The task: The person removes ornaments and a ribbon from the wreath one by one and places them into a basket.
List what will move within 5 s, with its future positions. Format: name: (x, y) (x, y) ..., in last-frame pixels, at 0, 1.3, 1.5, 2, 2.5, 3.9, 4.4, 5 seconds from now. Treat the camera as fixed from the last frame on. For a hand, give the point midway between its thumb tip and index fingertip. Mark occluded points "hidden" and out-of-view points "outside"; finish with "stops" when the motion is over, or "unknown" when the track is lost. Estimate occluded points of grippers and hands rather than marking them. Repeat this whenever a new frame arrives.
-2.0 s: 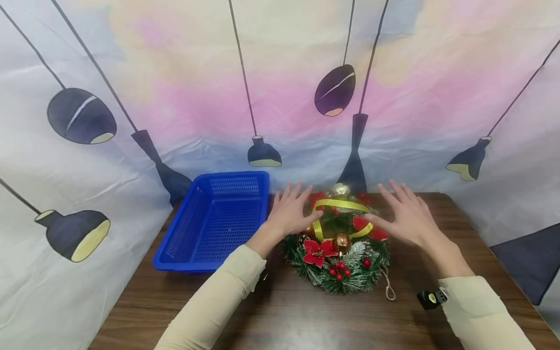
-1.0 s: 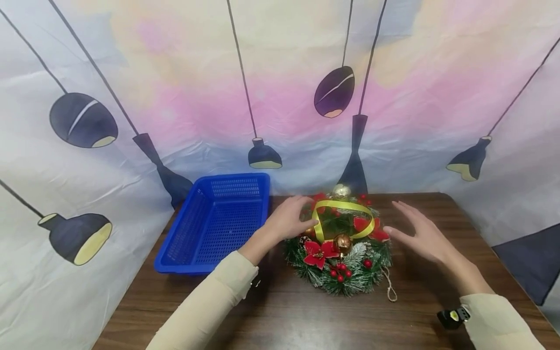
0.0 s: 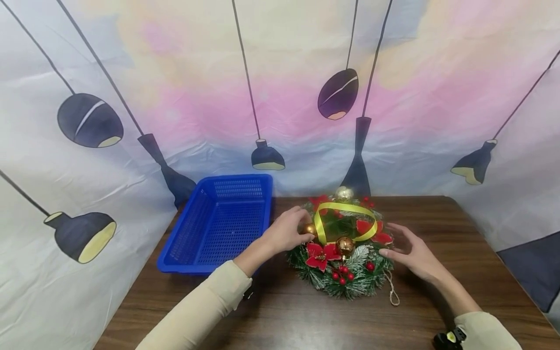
small orange-gold ball ornament: (310, 229) (292, 213) (284, 210) (265, 205) (251, 206) (254, 245) stops
left hand: (306, 231) (288, 216) (279, 212) (260, 207) (244, 208) (246, 225) (271, 221) (310, 224)

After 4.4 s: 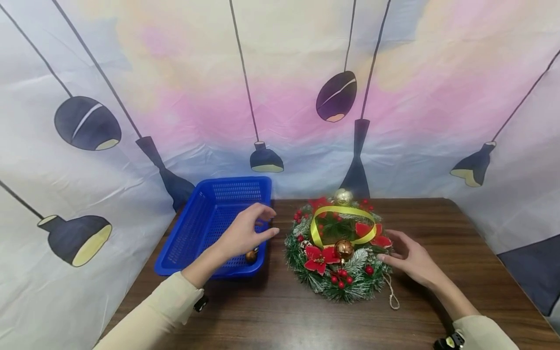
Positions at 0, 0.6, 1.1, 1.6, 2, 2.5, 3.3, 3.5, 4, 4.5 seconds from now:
shiny copper ball ornament: (345, 250) (345, 250) (345, 250) (345, 250) (344, 249) (345, 250) (344, 240) (339, 235) (324, 227) (308, 219)
left hand: (270, 224) (308, 227) (332, 232) (341, 243) (342, 248) (342, 251) (341, 243) (337, 236) (321, 227) (305, 220)

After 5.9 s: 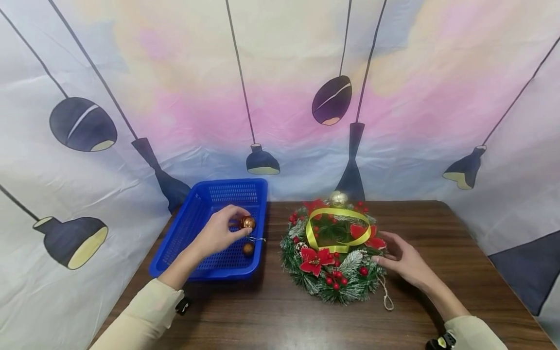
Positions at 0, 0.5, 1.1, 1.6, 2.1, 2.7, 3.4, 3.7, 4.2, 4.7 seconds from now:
shiny copper ball ornament: (248, 224) (248, 230) (221, 263) stops
left hand: (243, 224) (241, 231) (243, 225) (272, 215) (299, 205) (333, 195) (341, 190) (340, 192) stops

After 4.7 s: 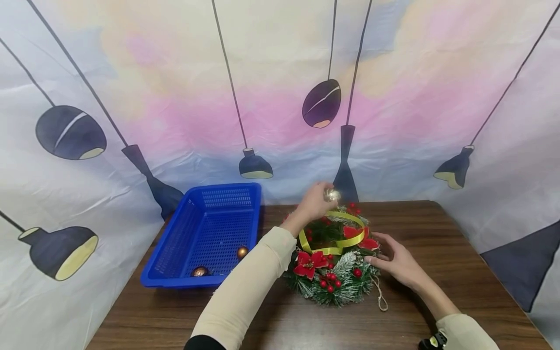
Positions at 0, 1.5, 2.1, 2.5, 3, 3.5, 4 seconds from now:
large pale gold ball ornament: (332, 195) (334, 200) (323, 214) (319, 223) (286, 213) (255, 209) (242, 217)
left hand: (330, 194) (330, 201) (319, 216) (313, 223) (280, 215) (250, 210) (235, 218)

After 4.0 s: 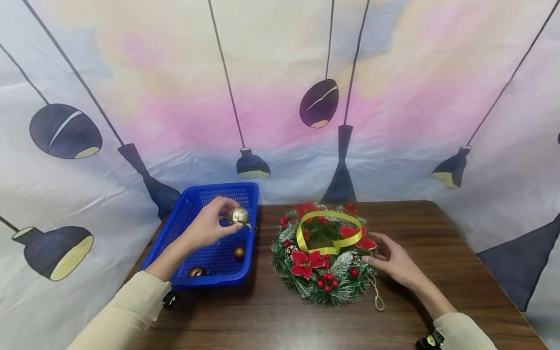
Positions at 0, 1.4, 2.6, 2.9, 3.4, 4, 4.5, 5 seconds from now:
large pale gold ball ornament: (239, 217) (235, 236) (193, 234) stops
left hand: (233, 217) (230, 231) (295, 222) (313, 224) (332, 232) (335, 244) (334, 249) (332, 252)

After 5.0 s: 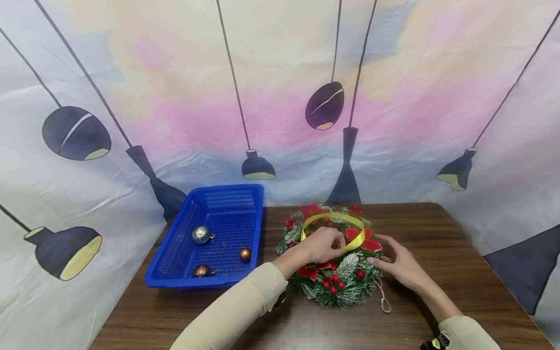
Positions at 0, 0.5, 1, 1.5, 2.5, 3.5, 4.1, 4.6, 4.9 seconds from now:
yellow satin ribbon: (335, 231) (340, 231) (324, 227) (319, 218) (302, 203) (264, 193) (255, 195) (245, 193) (239, 197)
left hand: (338, 253) (332, 242) (316, 224) (308, 209) (279, 187) (244, 172) (224, 174) (210, 175) (205, 182)

